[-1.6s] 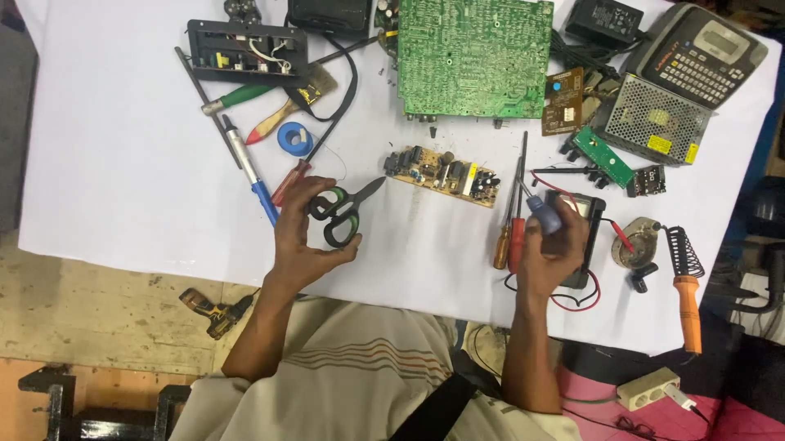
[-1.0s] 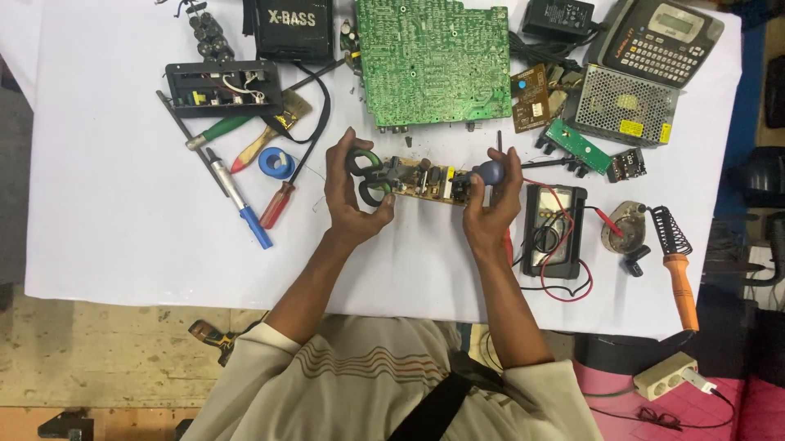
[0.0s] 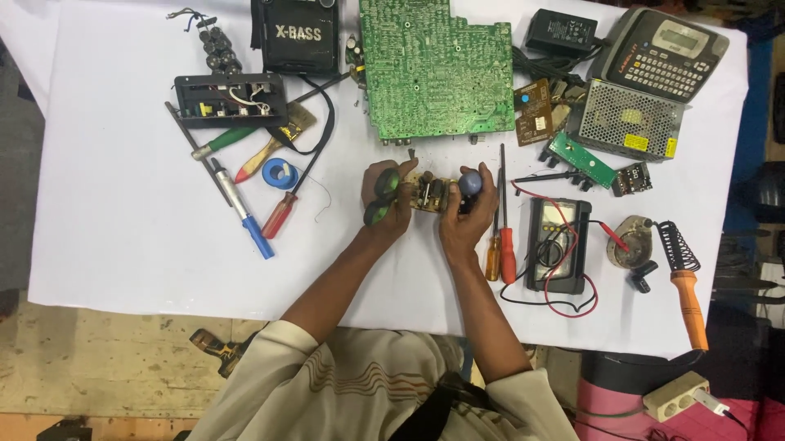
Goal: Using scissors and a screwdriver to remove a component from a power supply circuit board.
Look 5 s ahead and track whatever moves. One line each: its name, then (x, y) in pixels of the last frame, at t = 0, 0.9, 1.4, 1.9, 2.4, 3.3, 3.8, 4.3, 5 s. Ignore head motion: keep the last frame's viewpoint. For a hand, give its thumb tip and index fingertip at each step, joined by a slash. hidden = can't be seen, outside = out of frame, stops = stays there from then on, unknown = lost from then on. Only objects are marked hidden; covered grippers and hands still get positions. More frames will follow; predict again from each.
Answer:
green and black handled scissors: (385, 196) (376, 213) (385, 205) (391, 211) (389, 208) (393, 217) stops
left hand: (409, 179)/(415, 158) (418, 190)/(413, 196) (419, 190)/(416, 195) (422, 192)/(419, 197) (419, 192)/(417, 196) (424, 194)/(414, 202) stops
right hand: (453, 184)/(482, 166) (463, 191)/(486, 178) (456, 188)/(472, 174) (462, 192)/(481, 165) (466, 196)/(463, 174) (461, 190)/(473, 165) (440, 187)/(472, 161) (464, 191)/(477, 162) (458, 191)/(469, 175)

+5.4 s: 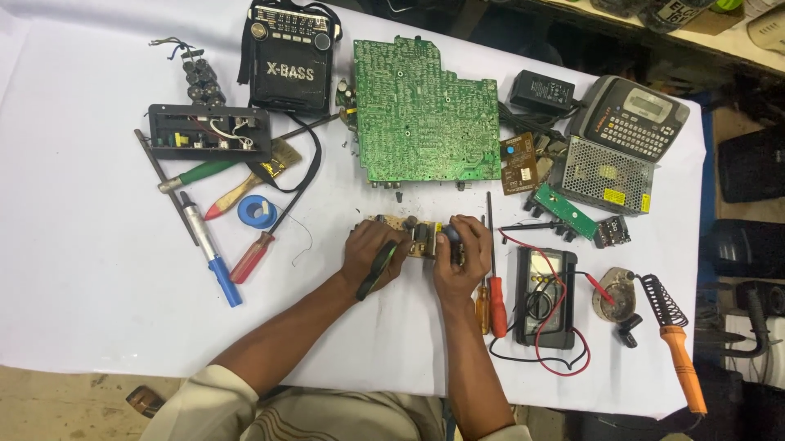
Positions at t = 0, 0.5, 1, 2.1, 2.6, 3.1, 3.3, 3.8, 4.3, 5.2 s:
right hand: (444, 232)/(454, 221) (453, 237)/(460, 216) (459, 238)/(467, 212) (454, 236)/(460, 218) (461, 239)/(461, 213) (450, 240)/(458, 215) (458, 240)/(463, 214) (459, 240)/(462, 213) (450, 238)/(454, 215) (449, 241)/(453, 216)

